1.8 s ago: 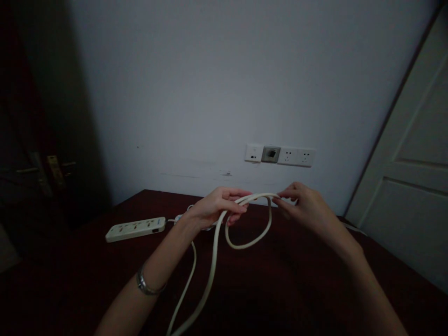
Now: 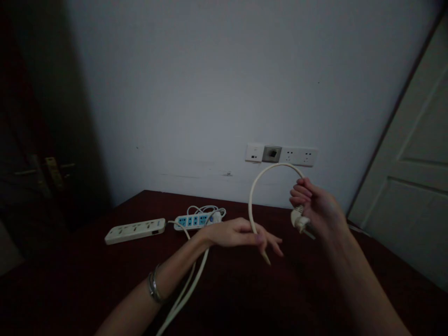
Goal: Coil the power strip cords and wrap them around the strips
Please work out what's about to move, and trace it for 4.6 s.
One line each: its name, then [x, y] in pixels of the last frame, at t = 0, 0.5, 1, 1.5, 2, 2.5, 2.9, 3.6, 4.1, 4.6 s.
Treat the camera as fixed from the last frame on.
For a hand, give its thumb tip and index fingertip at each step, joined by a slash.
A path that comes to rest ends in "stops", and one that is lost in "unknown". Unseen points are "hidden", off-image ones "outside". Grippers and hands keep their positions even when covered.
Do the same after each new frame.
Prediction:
white power strip with cord and plug: [135, 231] [136, 231] [136, 231] [136, 231] [137, 231] [139, 231] [140, 236] [135, 241] [143, 242] [136, 237]
left hand: [269, 240]/[269, 259] [234, 197]/[238, 196] [244, 240]/[251, 247] [242, 214]/[246, 206] [237, 203]/[243, 199] [229, 201]/[240, 198] [252, 211]/[263, 209] [254, 206]/[243, 208] [234, 224]/[223, 233] [236, 209]/[248, 193]
right hand: [303, 177]/[305, 186] [310, 175]/[301, 177] [253, 213]/[246, 222] [257, 213]/[248, 226] [259, 197]/[256, 209] [283, 183]/[277, 187] [265, 200]/[261, 209] [261, 199]/[265, 210] [312, 182]/[318, 188] [288, 190]/[297, 196]

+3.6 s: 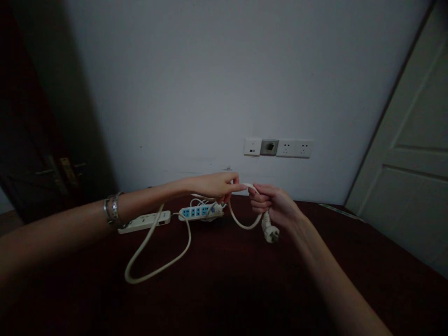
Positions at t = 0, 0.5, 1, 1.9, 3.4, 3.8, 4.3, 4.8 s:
left hand: [246, 192]/[238, 195] [229, 208]/[220, 217] [233, 197]/[244, 183] [247, 196]/[249, 206] [230, 184]/[235, 191] [227, 201]/[223, 208] [212, 200]/[213, 202] [222, 221]/[225, 228]
right hand: [253, 186]/[256, 195] [299, 169]/[304, 173] [278, 178]/[286, 183] [250, 190]/[246, 208] [262, 177]/[265, 190] [284, 174]/[289, 183] [330, 169]/[319, 175] [277, 179]/[272, 181]

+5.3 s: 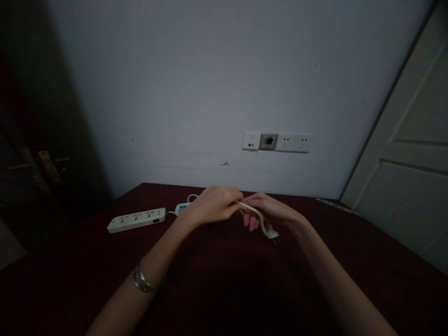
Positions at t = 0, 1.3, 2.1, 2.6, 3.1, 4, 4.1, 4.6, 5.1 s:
left hand: [243, 206]/[242, 210] [237, 181]/[240, 188] [233, 178]/[237, 176] [220, 166]/[223, 172] [226, 175]/[245, 194] [239, 183]/[243, 204] [241, 185]/[244, 205] [237, 177]/[235, 200] [233, 189]/[240, 199]
right hand: [239, 203]/[240, 216] [251, 177]/[254, 197] [249, 180]/[247, 196] [243, 182]/[240, 201] [257, 174]/[260, 194] [248, 184]/[262, 199] [246, 185]/[257, 200] [250, 177]/[256, 197] [242, 185]/[243, 199]

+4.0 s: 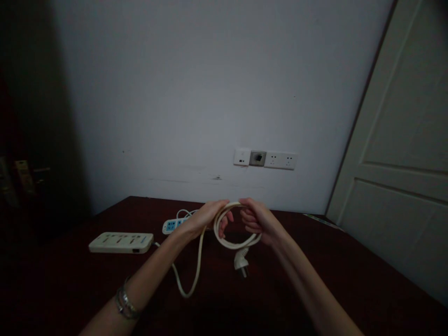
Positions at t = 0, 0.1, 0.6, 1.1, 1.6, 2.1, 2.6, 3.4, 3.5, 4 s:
left hand: [230, 199]/[234, 221] [232, 201]/[234, 221] [228, 194]/[226, 216] [224, 205]/[230, 216] [231, 199]/[225, 218] [220, 189]/[215, 207] [220, 189]/[218, 209] [221, 193]/[220, 214] [222, 193]/[220, 214] [223, 192]/[234, 205]
right hand: [239, 201]/[252, 215] [237, 201]/[247, 216] [240, 194]/[246, 213] [232, 202]/[233, 215] [235, 199]/[245, 215] [239, 194]/[236, 210] [242, 193]/[245, 209] [238, 195]/[242, 212] [238, 195]/[243, 212] [247, 190]/[253, 206]

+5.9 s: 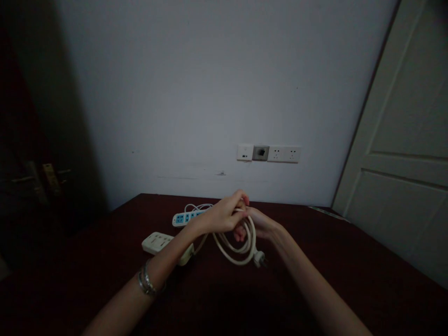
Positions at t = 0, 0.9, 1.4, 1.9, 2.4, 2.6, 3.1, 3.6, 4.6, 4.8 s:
white power strip with cord and plug: [162, 244] [172, 241] [169, 240] [171, 242] [180, 245] [181, 244] [180, 246] [183, 244] [199, 241] [216, 245]
left hand: [247, 214]/[249, 208] [241, 202]/[233, 211] [232, 201]/[228, 213] [235, 192]/[235, 203] [223, 182]/[224, 192] [224, 183]/[227, 192] [226, 187]/[226, 199] [231, 195]/[231, 199] [222, 220]/[224, 216] [230, 211]/[232, 203]
right hand: [229, 213]/[230, 222] [236, 195]/[233, 211] [240, 196]/[239, 208] [242, 188]/[242, 205] [236, 194]/[236, 203] [241, 190]/[236, 200] [243, 190]/[239, 200] [246, 189]/[243, 200] [268, 185]/[262, 192] [265, 185]/[260, 192]

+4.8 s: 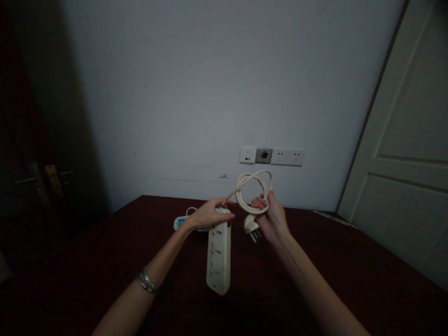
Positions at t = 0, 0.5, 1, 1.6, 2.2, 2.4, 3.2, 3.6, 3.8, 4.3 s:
white power strip with cord and plug: [219, 252] [228, 261] [225, 263] [220, 267] [219, 270] [218, 270] [220, 268] [220, 272] stops
left hand: [234, 216]/[236, 208] [240, 224]/[241, 218] [230, 208]/[238, 202] [229, 182]/[237, 183] [226, 190]/[236, 188] [221, 188]/[231, 187] [214, 180]/[223, 187] [217, 184]/[225, 185] [220, 185]/[225, 186] [222, 176]/[228, 192]
right hand: [270, 190]/[265, 197] [269, 192]/[265, 197] [270, 192]/[268, 197] [261, 190]/[257, 191] [256, 195]/[256, 193] [248, 196]/[247, 194] [240, 200]/[237, 204] [243, 197]/[241, 197] [244, 197]/[242, 198] [239, 200]/[240, 203]

